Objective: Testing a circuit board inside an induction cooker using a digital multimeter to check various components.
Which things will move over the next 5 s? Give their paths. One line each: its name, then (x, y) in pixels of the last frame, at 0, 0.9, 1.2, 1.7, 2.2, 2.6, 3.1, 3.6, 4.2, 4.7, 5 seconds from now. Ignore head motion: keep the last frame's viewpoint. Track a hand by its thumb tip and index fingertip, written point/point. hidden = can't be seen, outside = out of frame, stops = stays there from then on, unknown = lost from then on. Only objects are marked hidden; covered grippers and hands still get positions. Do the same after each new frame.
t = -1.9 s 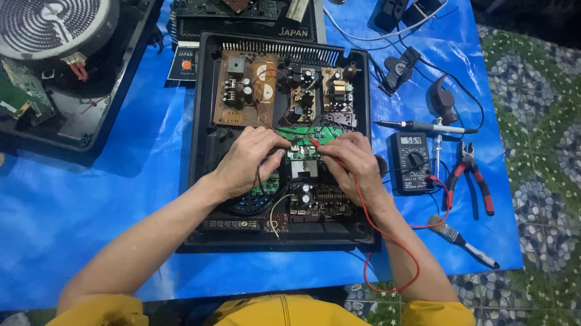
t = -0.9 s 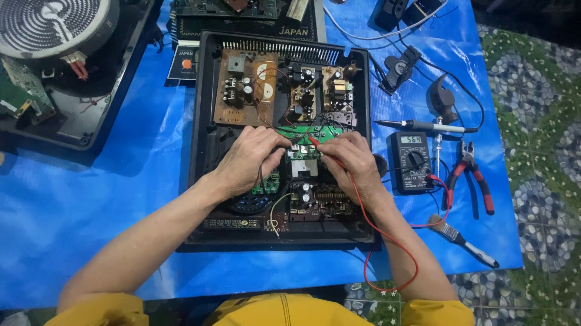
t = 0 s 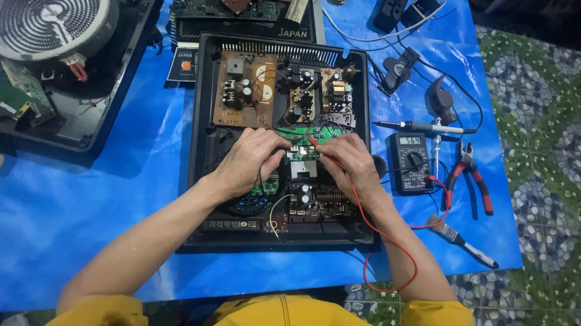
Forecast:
red multimeter probe: (323, 149) (324, 150) (324, 149) (339, 150) (335, 150) (333, 149) (327, 148) stops
right hand: (320, 155)/(316, 147) (321, 155)/(316, 147) (320, 155)/(316, 148) (335, 151)/(333, 146) (330, 151)/(326, 147) (328, 150)/(324, 146) (323, 153)/(319, 145) stops

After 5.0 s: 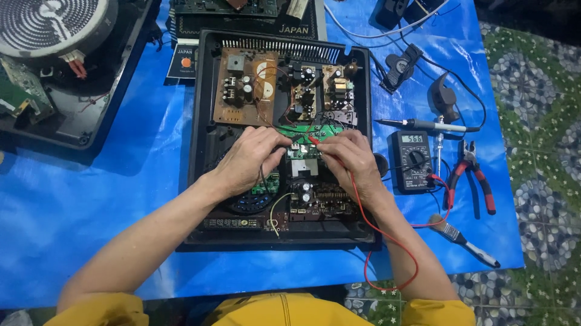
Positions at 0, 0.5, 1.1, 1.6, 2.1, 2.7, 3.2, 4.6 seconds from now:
red multimeter probe: (325, 148) (324, 148) (337, 149) (328, 148) (325, 148) (340, 142) (334, 151) (322, 152)
right hand: (321, 152)/(317, 146) (320, 152)/(317, 148) (335, 149)/(331, 145) (326, 152)/(321, 146) (321, 150)/(317, 145) (335, 145)/(334, 137) (327, 151)/(324, 145) (317, 155)/(311, 146)

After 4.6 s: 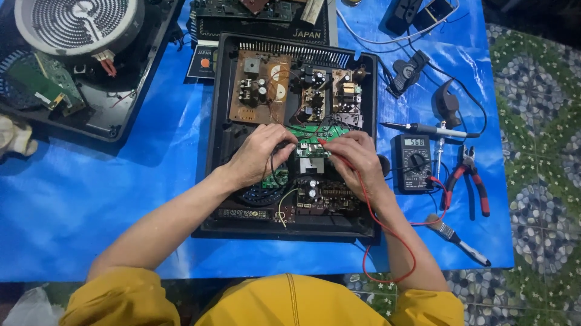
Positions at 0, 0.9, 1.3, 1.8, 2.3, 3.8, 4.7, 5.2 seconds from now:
red multimeter probe: (333, 152) (330, 152) (342, 149) (340, 151) (341, 151) (340, 153) (350, 151) (346, 152)
right hand: (328, 154)/(323, 145) (326, 157)/(320, 146) (338, 150)/(332, 144) (337, 150)/(333, 147) (336, 151)/(331, 146) (337, 151)/(333, 148) (346, 147)/(342, 143) (341, 151)/(337, 147)

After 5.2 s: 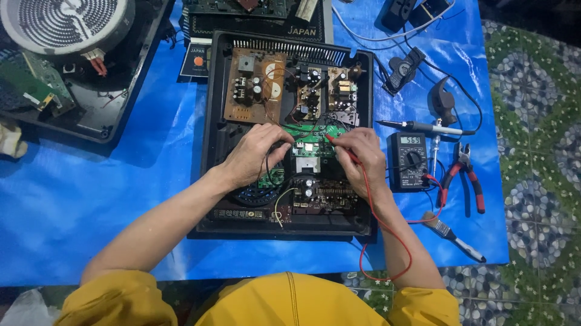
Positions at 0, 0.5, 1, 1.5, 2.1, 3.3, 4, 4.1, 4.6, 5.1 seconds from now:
red multimeter probe: (341, 148) (347, 146) (348, 147) (346, 156) (345, 157) (354, 148) (350, 144) (350, 144) (346, 145) (346, 146)
right hand: (336, 147)/(333, 143) (342, 143)/(338, 140) (344, 143)/(339, 141) (342, 150)/(339, 153) (344, 149)/(340, 151) (343, 145)/(346, 142) (341, 141)/(343, 138) stops

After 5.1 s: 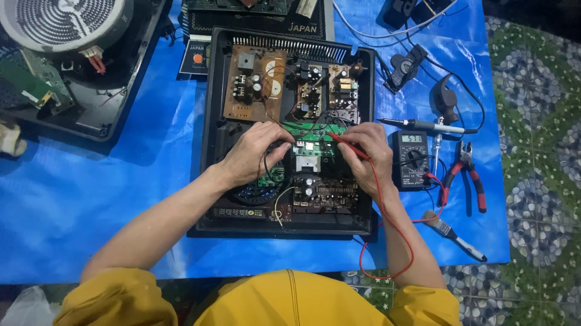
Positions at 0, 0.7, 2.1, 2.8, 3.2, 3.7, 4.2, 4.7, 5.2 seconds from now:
red multimeter probe: (347, 145) (346, 145) (344, 145) (326, 149) stops
right hand: (339, 143)/(340, 136) (340, 145)/(340, 138) (337, 145)/(339, 138) (320, 151)/(317, 142) (319, 151)/(316, 143) (320, 152)/(316, 142) (319, 151)/(315, 143) (319, 152)/(315, 142) (324, 150)/(321, 142)

